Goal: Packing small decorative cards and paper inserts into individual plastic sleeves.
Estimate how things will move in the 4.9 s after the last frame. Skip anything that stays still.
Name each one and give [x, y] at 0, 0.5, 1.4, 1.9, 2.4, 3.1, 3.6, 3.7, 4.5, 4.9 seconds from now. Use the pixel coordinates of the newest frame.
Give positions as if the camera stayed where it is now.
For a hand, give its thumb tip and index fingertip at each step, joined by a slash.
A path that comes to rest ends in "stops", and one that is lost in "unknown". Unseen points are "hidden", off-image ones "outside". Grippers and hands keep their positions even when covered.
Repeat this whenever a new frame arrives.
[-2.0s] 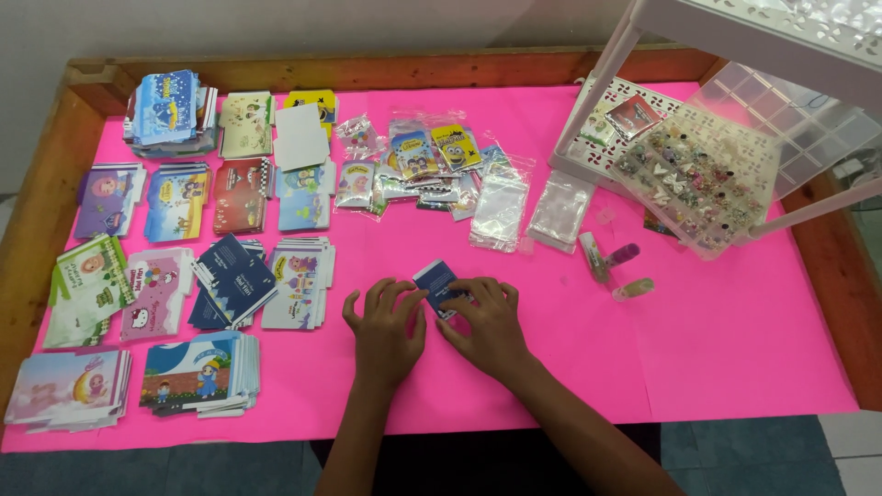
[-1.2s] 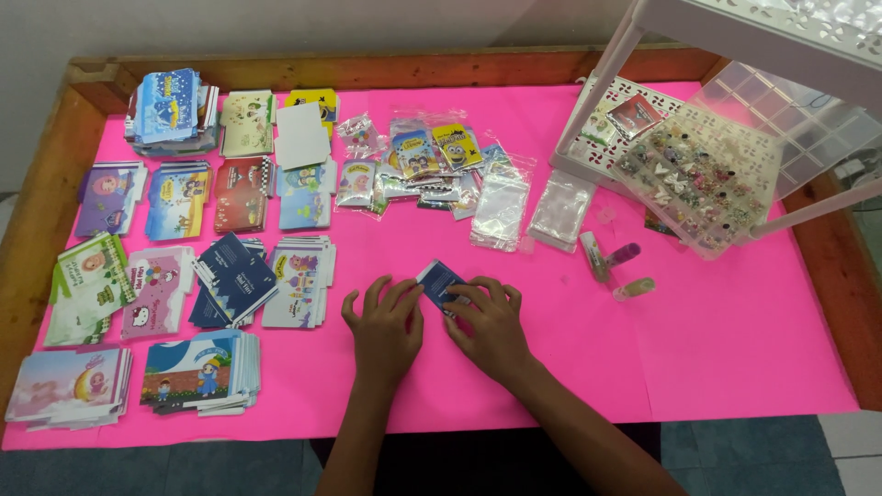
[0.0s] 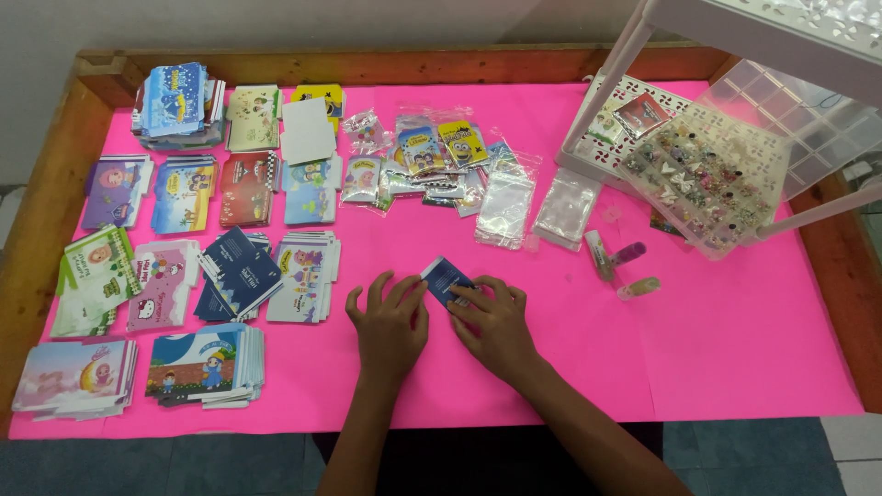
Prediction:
left hand: [417, 302]/[425, 285] [440, 298]/[422, 285] [439, 296]/[420, 283] [438, 297]/[420, 285] [432, 297]/[460, 277] [423, 288]/[443, 260] [414, 284]/[442, 259] [412, 283]/[442, 259] [433, 286]/[435, 271] [429, 284]/[428, 279]
right hand: [454, 318]/[448, 308] [453, 320]/[445, 308] [442, 334]/[456, 286] [449, 356]/[441, 304] [447, 355]/[440, 304] [448, 357]/[441, 305] [449, 358]/[440, 306] [449, 357]/[440, 306] [475, 290]/[469, 275] [581, 292]/[603, 275]

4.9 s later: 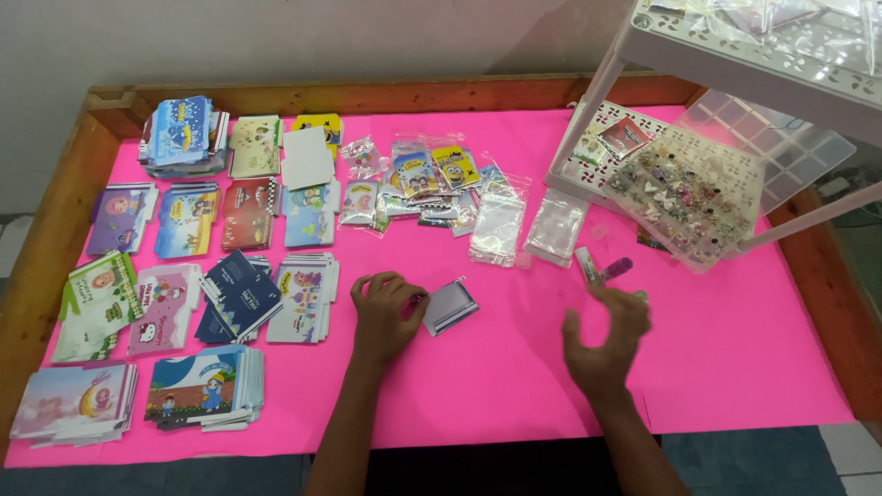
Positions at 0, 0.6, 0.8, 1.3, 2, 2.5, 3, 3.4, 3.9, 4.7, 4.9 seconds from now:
yellow-green glue stick: [638, 298] [625, 308] [580, 314] [489, 277] [449, 322] [472, 300] [493, 290] [480, 296] [478, 297] [476, 293] [475, 287]
right hand: [573, 305]/[594, 288] [612, 314]/[639, 309] [588, 330]/[577, 297] [480, 287]/[480, 278] [446, 332]/[447, 314] [466, 309]/[472, 291] [485, 300]/[488, 283] [473, 306]/[477, 292] [472, 308]/[475, 292] [472, 303]/[475, 287] [471, 298]/[474, 282]

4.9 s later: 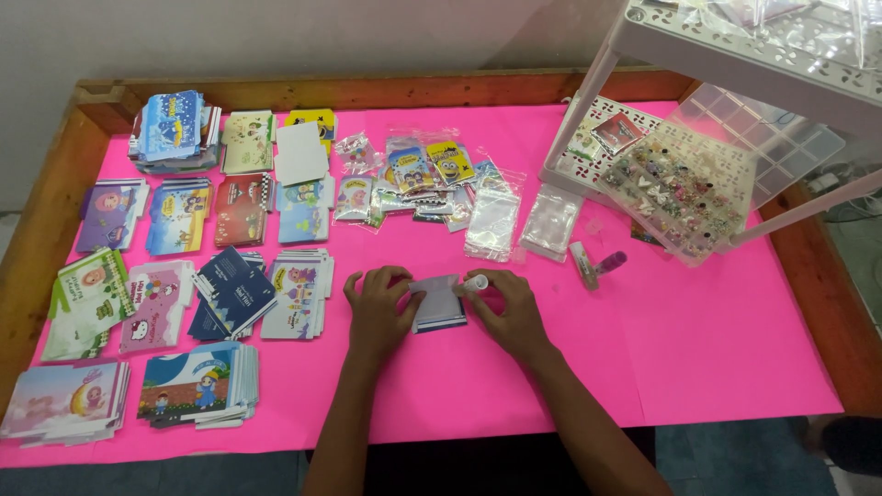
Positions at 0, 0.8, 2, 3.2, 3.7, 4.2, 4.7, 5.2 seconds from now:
navy blue paper envelope: [437, 303] [439, 306] [437, 309] [433, 306] [433, 306] [434, 309] [435, 310] [424, 286]
yellow-green glue stick: [471, 285] [636, 304] [620, 296] stops
left hand: [423, 292]/[417, 289] [423, 296]/[417, 291] [431, 312]/[428, 308] [427, 314]/[435, 294] [429, 310]/[425, 287] [423, 320]/[419, 293] [425, 320]/[408, 282] [427, 303]/[426, 302]
right hand: [468, 297]/[471, 280] [620, 314]/[634, 293] [457, 314]/[451, 294] [458, 319]/[444, 288] [459, 323]/[444, 289] [450, 318]/[446, 291] [452, 309]/[452, 291] [443, 296]/[444, 294]

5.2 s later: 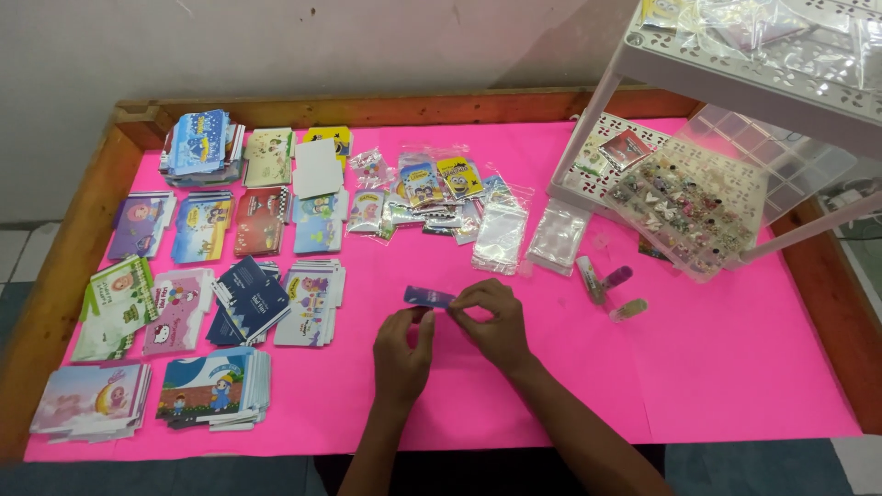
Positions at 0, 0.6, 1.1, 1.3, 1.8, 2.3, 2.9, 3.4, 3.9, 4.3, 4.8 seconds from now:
navy blue paper envelope: [430, 298] [435, 319] [432, 312] [426, 311] [424, 310] [425, 314] [436, 322] [441, 311] [434, 344] [431, 346] [442, 298]
clear plastic sleeve: hidden hidden hidden [497, 238] [497, 238] [472, 293] [437, 310] [428, 296] [419, 310] [411, 316] [425, 337]
left hand: [432, 315]/[431, 314] [435, 325]/[434, 356] [424, 319]/[429, 320] [421, 319]/[426, 319] [418, 318]/[424, 317] [419, 320]/[427, 320] [429, 331]/[433, 332] [412, 317]/[423, 314] [408, 315]/[398, 286] [411, 318]/[414, 304] [415, 317]/[416, 308]
right hand: [448, 308]/[449, 306] [450, 311]/[448, 310] [450, 309]/[449, 310] [455, 299]/[455, 292] [490, 270]/[489, 269] [476, 291]/[477, 290] [456, 284]/[453, 271] [453, 309]/[454, 308] [447, 338]/[443, 338] [447, 341]/[444, 340] [454, 297]/[461, 306]

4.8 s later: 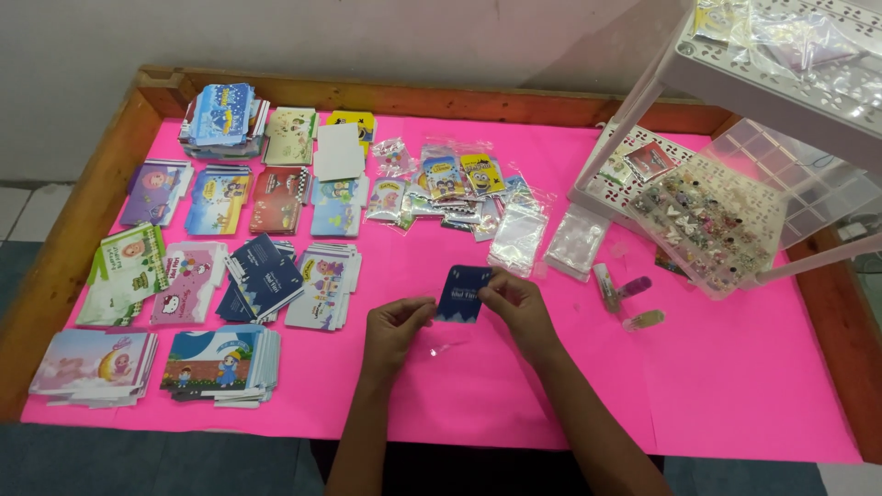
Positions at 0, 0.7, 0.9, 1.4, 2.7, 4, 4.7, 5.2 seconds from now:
navy blue paper envelope: [463, 293] [451, 284] [449, 283] [451, 282] [442, 313] [444, 243] [417, 180] [419, 179]
clear plastic sleeve: [444, 331] [439, 337] [442, 336] [446, 331] [442, 325] [442, 246] [418, 184] [420, 183]
left hand: [433, 310]/[435, 301] [438, 313]/[439, 302] [440, 315]/[439, 300] [442, 320]/[438, 300] [439, 312]/[440, 303] [417, 300]/[422, 291] [444, 313]/[448, 304] [421, 302]/[422, 292]
right hand: [475, 293]/[481, 302] [466, 282]/[468, 289] [464, 283]/[468, 288] [463, 281]/[466, 280] [457, 292]/[455, 283] [466, 250]/[468, 247] [433, 169]/[444, 158] [446, 320]/[439, 310]

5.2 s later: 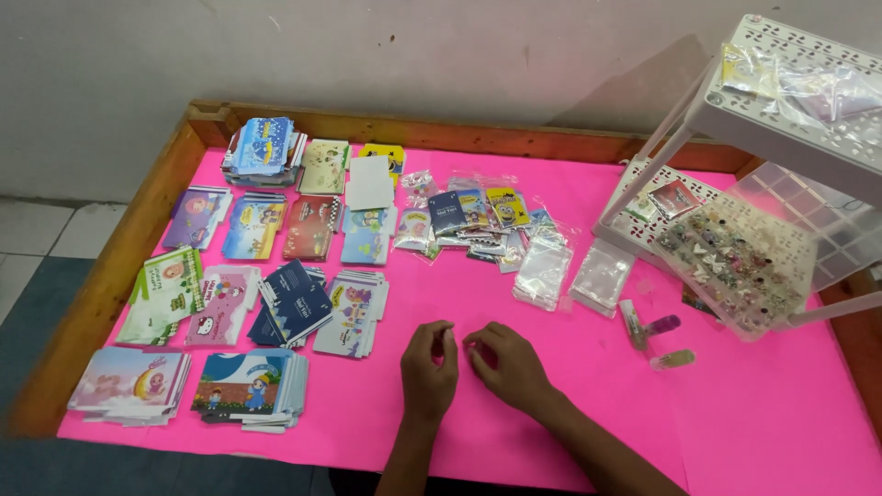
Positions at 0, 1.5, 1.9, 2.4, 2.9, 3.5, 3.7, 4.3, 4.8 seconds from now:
navy blue paper envelope: [296, 299] [297, 292] [301, 287] [468, 298] [475, 311] stops
left hand: [450, 336]/[452, 326] [322, 308]/[311, 311] [307, 298]/[306, 302] [446, 326]/[454, 330] [469, 352]/[465, 334] [466, 345]/[462, 345] [467, 343]/[462, 344] [464, 344]/[461, 343] [451, 337]/[459, 322]
right hand: [474, 355]/[467, 344] [474, 357]/[470, 353] [475, 356]/[471, 352] [479, 346]/[492, 313] [478, 353]/[475, 344] [483, 348]/[481, 341] [482, 347]/[482, 340] [483, 346]/[481, 340] [493, 348]/[487, 341]

